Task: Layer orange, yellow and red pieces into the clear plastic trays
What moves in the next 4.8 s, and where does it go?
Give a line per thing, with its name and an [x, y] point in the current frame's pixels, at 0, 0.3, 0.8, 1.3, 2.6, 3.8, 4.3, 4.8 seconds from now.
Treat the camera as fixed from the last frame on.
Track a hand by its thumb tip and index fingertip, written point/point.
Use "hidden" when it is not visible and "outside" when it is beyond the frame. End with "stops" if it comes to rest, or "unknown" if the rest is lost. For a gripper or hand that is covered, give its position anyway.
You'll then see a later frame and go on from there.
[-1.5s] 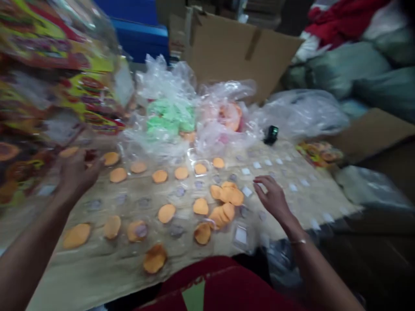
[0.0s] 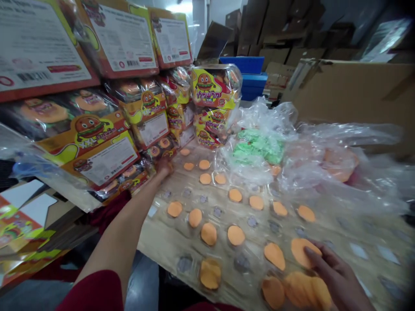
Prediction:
orange disc: [190, 179] [170, 167] stops
orange disc: [305, 252] [240, 241] [144, 193] stops
orange disc: hidden hidden hidden hidden hidden [275, 261] [145, 204] [167, 213]
right hand: [305, 249]/[301, 242] [244, 240]/[240, 233] [207, 295]/[199, 282] [221, 283]/[214, 268] outside/[266, 304] [287, 261]/[285, 258] [342, 296]/[334, 286] outside/[362, 310]

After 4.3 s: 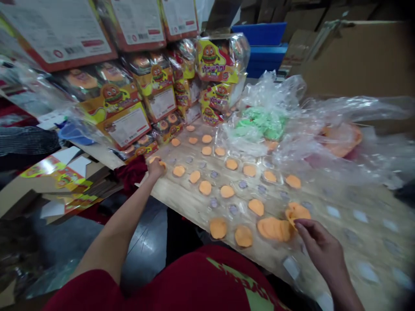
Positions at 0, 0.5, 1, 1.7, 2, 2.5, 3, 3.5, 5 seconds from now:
orange disc: [154, 161] [172, 170] [172, 170] [172, 170] [172, 170] [172, 170] [172, 170] [172, 170] hidden
orange disc: hidden hidden [333, 225] hidden hidden hidden [302, 259] stops
orange disc: hidden hidden hidden hidden [313, 264] [337, 292] [343, 294] stops
orange disc: hidden hidden hidden hidden hidden hidden [340, 226] [350, 230] [350, 230]
stack of orange discs: [275, 229] [275, 229] [285, 224] [290, 236] [289, 237] [293, 240] [282, 224] [282, 224] [282, 204]
left hand: [167, 165]/[164, 160] [212, 193]/[212, 183] [278, 223]/[275, 220] [305, 249]/[300, 239] [300, 256]/[306, 253] [308, 258]/[313, 250] [269, 213]/[267, 208] [271, 224]/[272, 218] [274, 203]/[274, 197]
right hand: [297, 225]/[296, 223] [323, 247]/[311, 235] [344, 233]/[333, 224] [304, 258]/[296, 257] [324, 274]/[330, 279] [332, 284]/[331, 270] [344, 230]/[338, 220] [294, 222]/[296, 224] [353, 203]/[348, 199]

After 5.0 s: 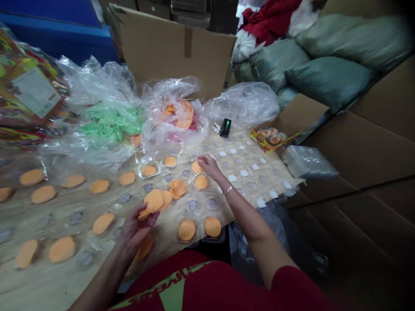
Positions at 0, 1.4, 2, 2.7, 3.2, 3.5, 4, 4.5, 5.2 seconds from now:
orange disc: hidden [199, 182] [210, 154] [213, 156] stops
orange disc: hidden hidden hidden hidden hidden [211, 214] [217, 221] [226, 210] [247, 204]
stack of orange discs: [156, 202] [181, 196] [163, 206] [181, 212] [181, 215] [191, 223] [202, 226] [203, 243] [198, 229]
left hand: [149, 208]/[146, 203] [177, 195]/[174, 193] [157, 204]/[154, 200] [180, 215]/[176, 204] [182, 218]/[178, 206] [195, 221]/[191, 207] [208, 222]/[204, 209] [210, 245]/[212, 225] [201, 230]/[200, 213]
right hand: [198, 163]/[196, 162] [202, 178]/[201, 177] [214, 155]/[211, 152] [217, 189]/[218, 185] [207, 193]/[206, 189] [211, 214]/[212, 209] [216, 230]/[211, 218] [228, 212]/[225, 208] [246, 204]/[244, 200]

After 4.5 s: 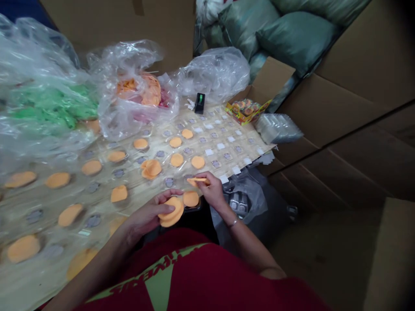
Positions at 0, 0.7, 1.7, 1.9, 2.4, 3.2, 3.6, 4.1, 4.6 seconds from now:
orange disc: [196, 181] [220, 174] [222, 177] stops
orange disc: hidden hidden [167, 191] [177, 190] [190, 176] [209, 150] stops
orange disc: hidden hidden hidden hidden [150, 186] [172, 182] [200, 128] stops
stack of orange discs: [171, 212] [169, 202] hidden hidden hidden hidden hidden hidden hidden
left hand: [176, 211]/[181, 195] [171, 202]/[171, 188] [162, 195]/[158, 186] [174, 198]/[175, 184] [151, 181]/[155, 176] [176, 180]/[173, 165] [138, 198]/[133, 193] [132, 184]/[133, 182] [142, 169]/[139, 167]
right hand: [199, 182]/[196, 179] [219, 174]/[218, 171] [173, 181]/[172, 184] [175, 182]/[173, 183] [190, 172]/[190, 167] [174, 173]/[174, 171] [201, 125]/[200, 123] [175, 139]/[174, 138] [153, 161]/[156, 160]

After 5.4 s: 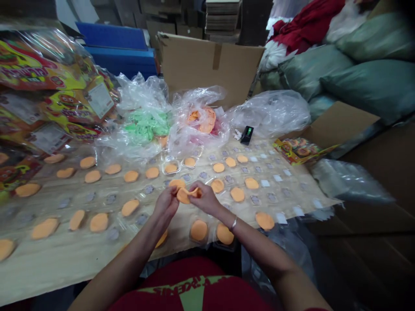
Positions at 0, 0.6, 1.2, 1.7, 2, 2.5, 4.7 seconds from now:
orange disc: [184, 195] [193, 190] stops
orange disc: hidden hidden [285, 215] [275, 208] [284, 212] stops
orange disc: [176, 186] [153, 196] [199, 187] [227, 201] [261, 205] [297, 203] hidden
left hand: [176, 188]/[174, 183] [155, 201]/[148, 196] [201, 191]/[200, 187] [233, 209]/[230, 196] [246, 218]/[238, 201] [220, 239]/[233, 229] unknown
right hand: [192, 193]/[192, 190] [195, 187]/[191, 184] [287, 214]/[284, 208] [272, 204]/[272, 199] [265, 201]/[264, 199] [301, 202]/[300, 194] unknown

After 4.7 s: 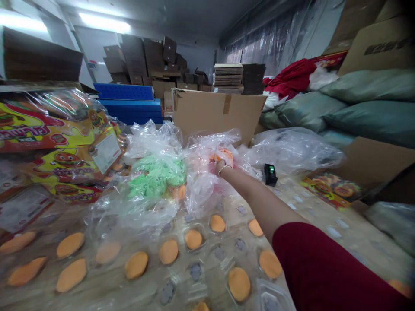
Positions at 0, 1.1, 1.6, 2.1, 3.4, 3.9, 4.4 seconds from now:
handful of orange discs: hidden hidden hidden [224, 222] [286, 304] [315, 307] [348, 310]
orange disc: hidden hidden hidden hidden [408, 296] outside outside

